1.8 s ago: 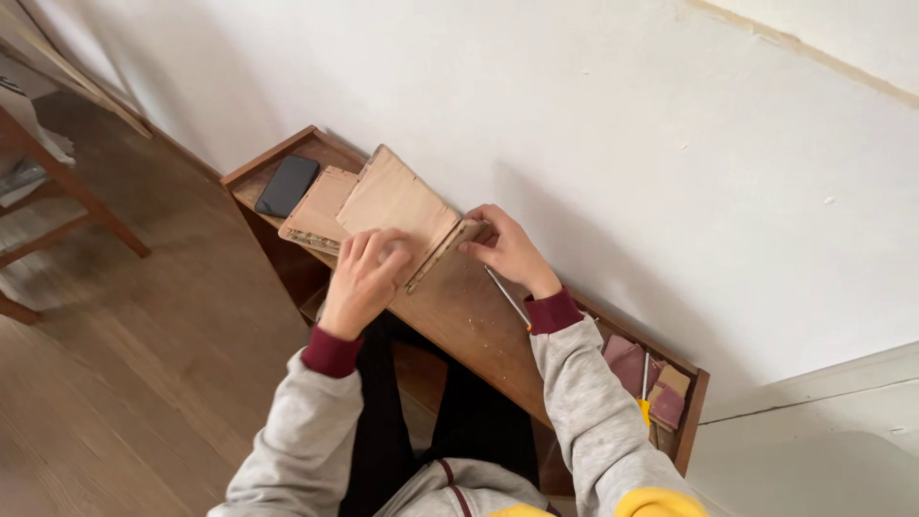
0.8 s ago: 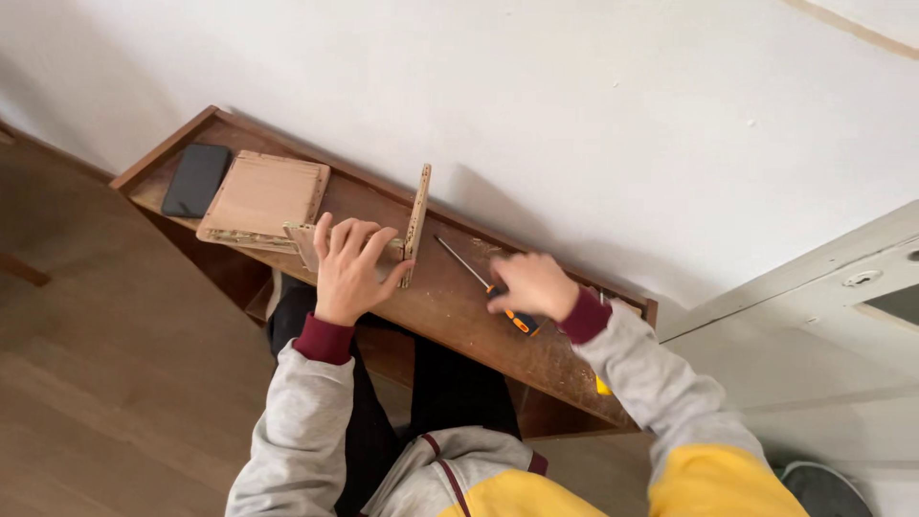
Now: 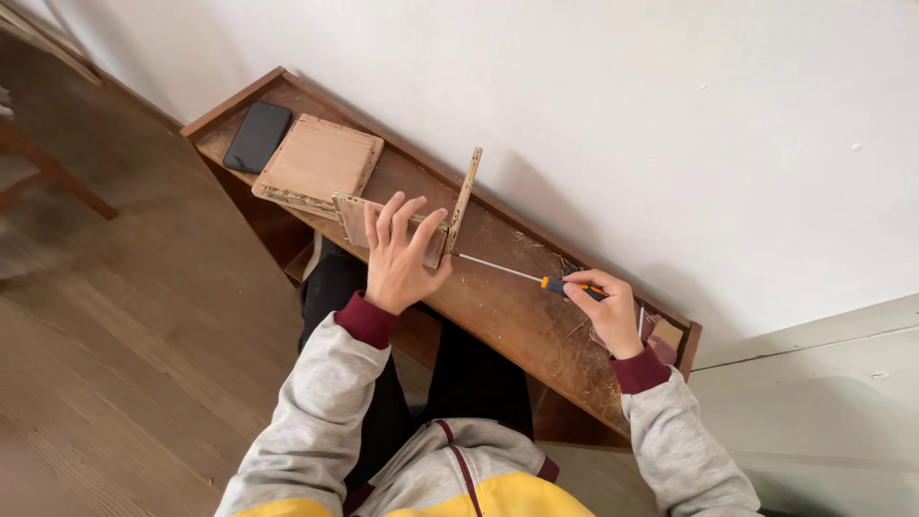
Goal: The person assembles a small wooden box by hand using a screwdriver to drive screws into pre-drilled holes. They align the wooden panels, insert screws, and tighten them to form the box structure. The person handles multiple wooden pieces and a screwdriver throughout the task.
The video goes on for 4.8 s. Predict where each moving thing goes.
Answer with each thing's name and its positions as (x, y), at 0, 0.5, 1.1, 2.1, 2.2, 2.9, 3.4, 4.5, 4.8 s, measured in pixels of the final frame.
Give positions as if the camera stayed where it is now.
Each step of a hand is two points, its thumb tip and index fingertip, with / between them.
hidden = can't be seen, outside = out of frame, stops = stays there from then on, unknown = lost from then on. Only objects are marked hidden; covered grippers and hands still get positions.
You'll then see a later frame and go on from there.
black and orange screwdriver: (543, 281) (545, 279) (545, 273) (547, 264) stops
right hand: (567, 286)/(565, 279) (569, 285)/(568, 277) (598, 263)/(586, 258) (586, 270)/(593, 250) (587, 266)/(589, 253) (588, 264)/(593, 249) (584, 263)/(588, 253) (587, 281)/(602, 247) (589, 278)/(599, 248)

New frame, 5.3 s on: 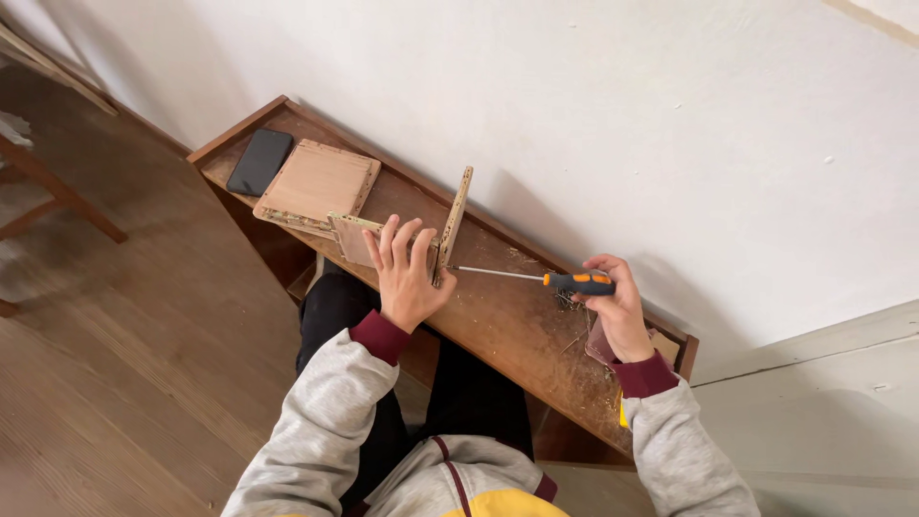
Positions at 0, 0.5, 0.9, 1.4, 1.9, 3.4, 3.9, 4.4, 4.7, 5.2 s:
black and orange screwdriver: (544, 279) (545, 284) (548, 274) (548, 278) (557, 275) (582, 267) (543, 278) stops
left hand: (438, 275)/(434, 229) (438, 275)/(433, 228) (438, 274)/(435, 228) (437, 273)/(439, 231) (436, 271)/(449, 262) (520, 288)/(527, 282) (433, 258)/(423, 230) (444, 261)/(435, 232) stops
right hand: (585, 297)/(594, 262) (582, 286)/(592, 260) (581, 288)/(596, 262) (585, 290)/(596, 262) (600, 275)/(600, 267) (631, 268)/(630, 269) (590, 275)/(586, 276) (591, 274)/(586, 276) (585, 275)/(568, 285) (592, 278)/(584, 275)

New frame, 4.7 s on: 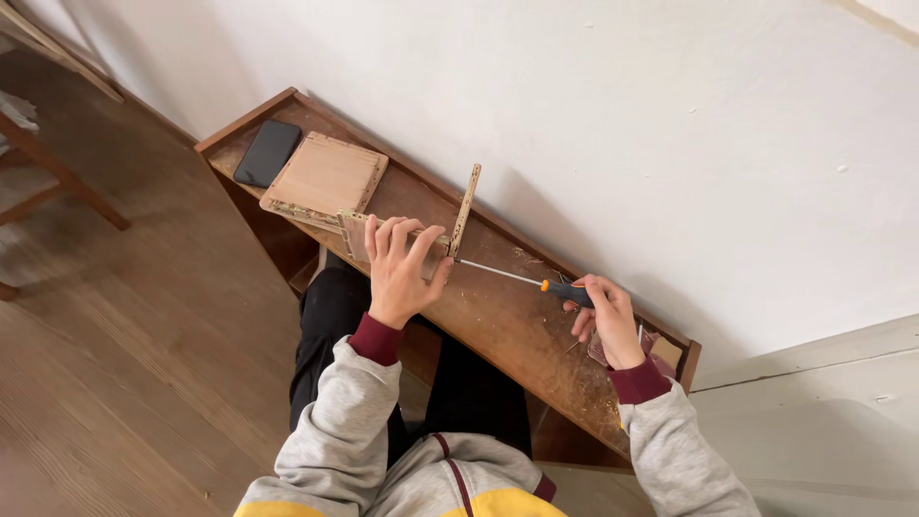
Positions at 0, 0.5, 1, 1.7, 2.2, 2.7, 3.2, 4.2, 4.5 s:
right hand: (589, 277)/(572, 287) (596, 280)/(588, 276) (589, 289)/(589, 272) (600, 279)/(588, 275) (587, 295)/(596, 267) (597, 286)/(594, 269) (602, 289)/(600, 265) (598, 287)/(600, 272) (600, 284)/(592, 270)

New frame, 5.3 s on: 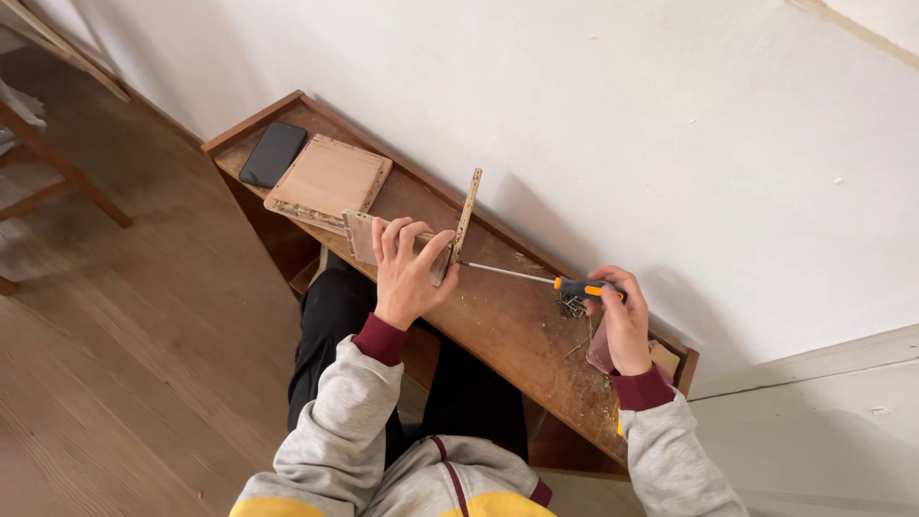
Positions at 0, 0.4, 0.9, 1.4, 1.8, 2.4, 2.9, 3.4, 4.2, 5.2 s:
left hand: (453, 267)/(451, 235) (452, 267)/(450, 236) (452, 266)/(451, 235) (452, 267)/(452, 236) (453, 267)/(450, 237) (452, 267)/(450, 237) (452, 267)/(450, 235) (452, 265)/(450, 236) (451, 266)/(449, 235) (456, 261)/(466, 259)
right hand: (606, 286)/(600, 271) (606, 283)/(589, 278) (602, 285)/(608, 270) (603, 282)/(594, 276) (599, 286)/(606, 272) (597, 285)/(600, 275) (603, 287)/(605, 270) (595, 305)/(611, 275) (601, 289)/(615, 260) (612, 292)/(619, 269)

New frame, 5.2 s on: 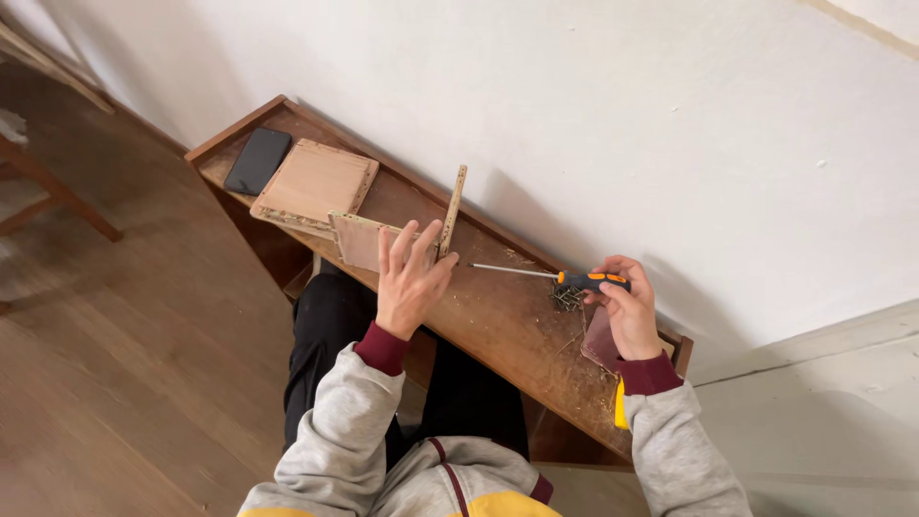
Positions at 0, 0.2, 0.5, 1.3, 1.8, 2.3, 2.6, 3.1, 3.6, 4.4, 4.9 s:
black and orange screwdriver: (557, 277) (570, 266) (582, 259) (550, 272) (545, 273) stops
left hand: (445, 262)/(454, 259) (451, 262)/(458, 263) (548, 302)/(552, 301) (445, 259)/(428, 230) (444, 257)/(433, 236) (444, 256)/(433, 235) (446, 257)/(435, 237) (447, 256)/(434, 236) (443, 258)/(432, 243) (444, 260)/(456, 225) (444, 260)/(455, 226)
right hand: (602, 285)/(609, 261) (613, 278)/(622, 261) (625, 275)/(638, 262) (605, 280)/(607, 272) (603, 283)/(603, 274) (605, 282)/(605, 273) (595, 282)/(595, 272) (586, 284)/(590, 266) (580, 291)/(594, 267) (588, 283)/(596, 267) (586, 283)/(594, 260)

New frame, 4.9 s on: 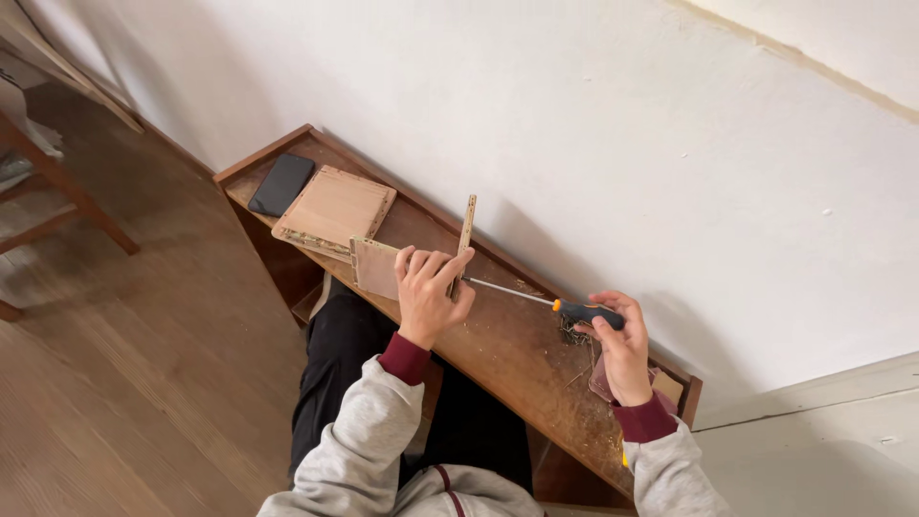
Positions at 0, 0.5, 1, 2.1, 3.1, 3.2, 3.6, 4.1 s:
black and orange screwdriver: (554, 304) (553, 305) (554, 304) (559, 295) (563, 298) (563, 298) (526, 325) (525, 330)
left hand: (458, 286)/(471, 253) (456, 283)/(465, 243) (459, 286)/(466, 246) (458, 282)/(465, 244) (457, 279)/(470, 255) (457, 279)/(469, 264) (461, 277)/(467, 260) (461, 287)/(454, 261)
right hand: (597, 315)/(605, 293) (603, 310)/(607, 295) (591, 321)/(606, 291) (600, 315)/(617, 282) (599, 305)/(608, 285) (598, 309)/(599, 295) (540, 356)/(544, 333) (464, 278)/(468, 274)

